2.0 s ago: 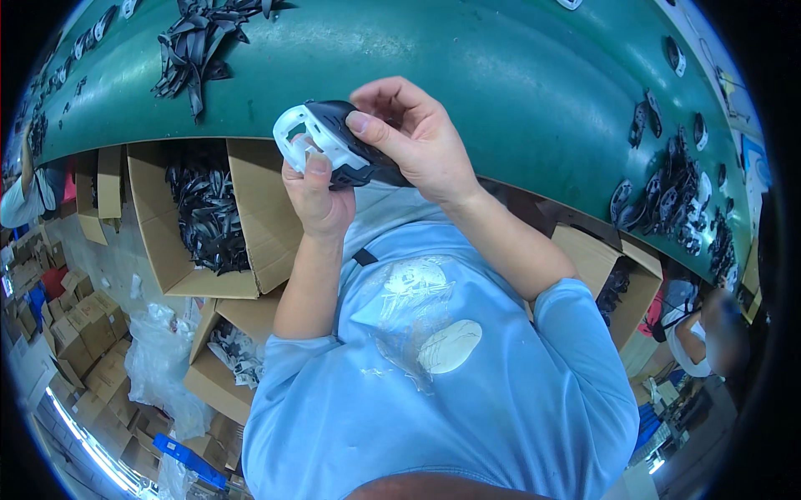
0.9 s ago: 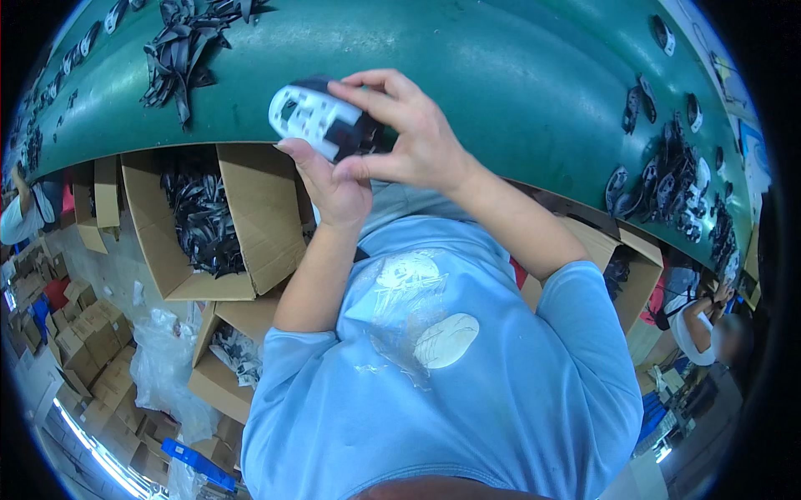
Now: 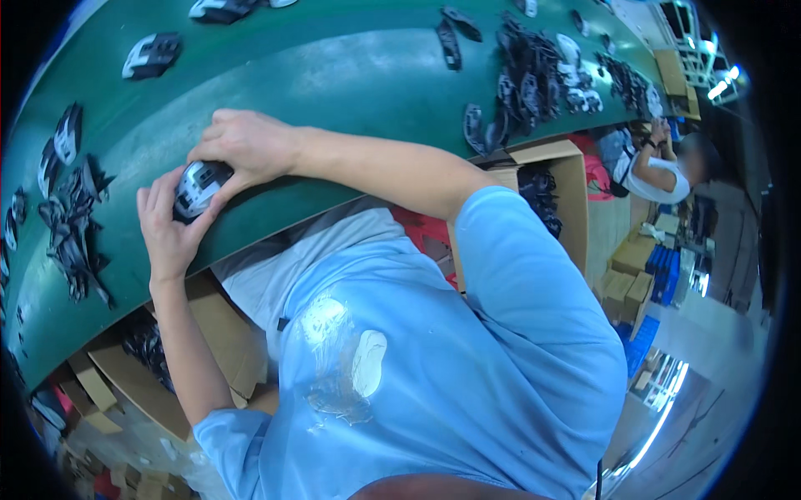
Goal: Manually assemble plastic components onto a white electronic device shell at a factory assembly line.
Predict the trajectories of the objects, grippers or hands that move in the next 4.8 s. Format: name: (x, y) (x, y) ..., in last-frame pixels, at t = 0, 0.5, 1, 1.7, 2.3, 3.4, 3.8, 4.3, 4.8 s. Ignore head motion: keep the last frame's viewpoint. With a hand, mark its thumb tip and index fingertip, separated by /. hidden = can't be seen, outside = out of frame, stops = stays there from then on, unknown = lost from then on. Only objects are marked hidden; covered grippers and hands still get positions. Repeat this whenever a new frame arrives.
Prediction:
white mouse shell with black trim: (200, 187) (150, 345) (155, 330) (160, 307) (162, 311) (181, 230) (248, 170) (242, 153) (304, 0)
curved black side panel: hidden (87, 189) (87, 189) (124, 155) (156, 288) (211, 197) hidden hidden hidden
curved black side panel: hidden hidden hidden (103, 160) (133, 157) stops
left hand: (210, 201)/(180, 169) (147, 369)/(128, 316) (146, 341)/(141, 308) (136, 308)/(140, 285) (147, 306)/(143, 283) (193, 223)/(178, 198) (260, 187)/(222, 151) (242, 192)/(201, 149) (189, 401)/(177, 401)
right hand: (217, 208)/(194, 162) (113, 205)/(92, 204) (108, 174)/(96, 177) (135, 152)/(118, 139) (171, 287)/(133, 265) (219, 225)/(190, 217) (282, 177)/(238, 132) (261, 163)/(238, 115) (464, 19)/(468, 8)

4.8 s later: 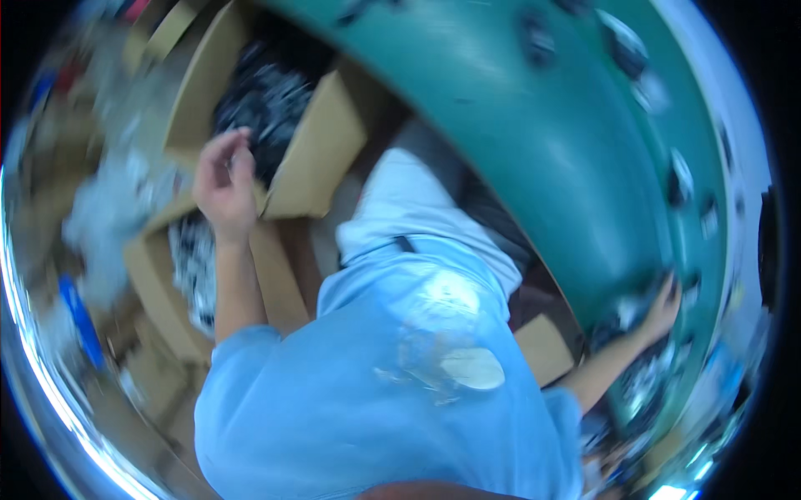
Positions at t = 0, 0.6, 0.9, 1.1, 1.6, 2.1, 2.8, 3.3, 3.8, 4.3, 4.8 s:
white mouse shell with black end: hidden hidden hidden (222, 275) (227, 219) (430, 134) (500, 185) (578, 172) stops
black notched side panel: hidden (683, 260) (691, 228) (688, 207) (534, 163) (505, 135) (562, 113) (622, 89) (630, 82) (623, 79) (622, 89)
left hand: (241, 153)/(231, 135) (242, 270)/(231, 263) (237, 265)/(221, 263) (218, 264)/(212, 272) (181, 214)/(195, 199) (375, 113)/(420, 108) (469, 220)/(465, 182) (193, 266)/(196, 266) (256, 248)/(254, 243) (214, 247)/(212, 241) (223, 228)/(221, 227)
right hand: (669, 274)/(674, 270) (681, 255)/(685, 258) (687, 236)/(692, 234) (689, 211)/(690, 205) (557, 176)/(535, 141) (526, 151)/(502, 121) (579, 124)/(552, 117) (629, 104)/(598, 100) (637, 104)/(620, 82) (634, 100)/(616, 77) (635, 116)/(608, 113)

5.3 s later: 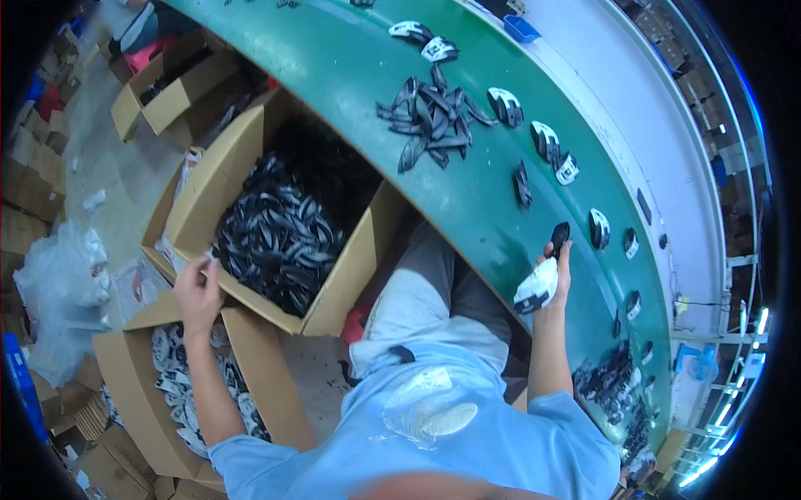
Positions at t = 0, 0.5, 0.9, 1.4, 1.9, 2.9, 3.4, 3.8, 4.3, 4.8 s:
white mouse shell with black end: (537, 286) (593, 291) (605, 277) (547, 267) (556, 255) (556, 255) (545, 245) (544, 244) (529, 251) (526, 265)
black notched side panel: (559, 236) (614, 250) (630, 247) (581, 238) (588, 251) (576, 274) (568, 287) stops
small black button piece: hidden hidden hidden (254, 21) (502, 235) (554, 273) (568, 280) (574, 265) (565, 263) (555, 264)
left hand: (217, 265)/(209, 260) (306, 35)/(277, 21) (275, 9)/(256, 0) (288, 26)/(277, 26) (498, 235)/(505, 215) (542, 285)/(564, 260) (539, 263)/(547, 227) (544, 253)/(542, 231) (535, 245)/(530, 236) (518, 242)/(533, 260)
right hand: (569, 239)/(549, 244) (617, 254)/(603, 246) (628, 250)/(616, 240) (591, 253)/(581, 249) (587, 257)/(585, 253) (555, 282)/(556, 272) (573, 284)/(570, 270) (574, 273)/(579, 262) (568, 269)/(568, 260) (561, 269)/(556, 258)

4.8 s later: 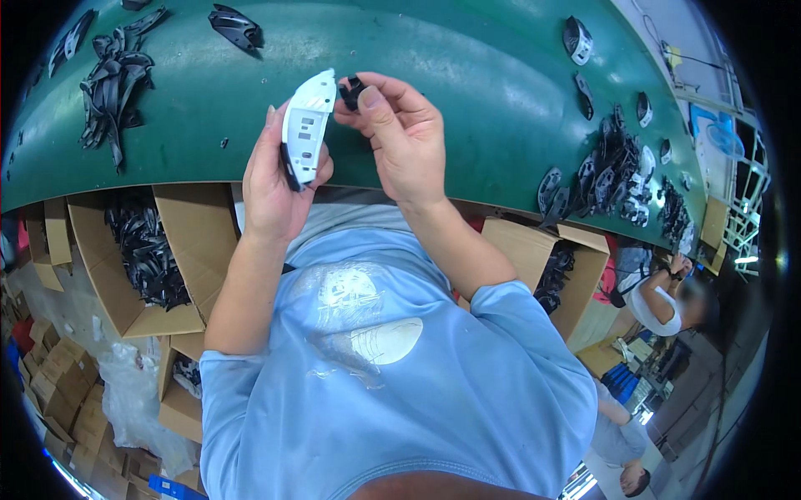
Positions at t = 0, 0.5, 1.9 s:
white mouse shell with black end: (307, 127) (305, 128) (337, 129)
small black button piece: (352, 91) (345, 95) (403, 140)
left hand: (264, 112)/(319, 106) (269, 115)/(312, 108) (316, 119)/(322, 90)
right hand: (365, 94)/(354, 77) (368, 98)/(353, 89) (408, 137)/(400, 108)

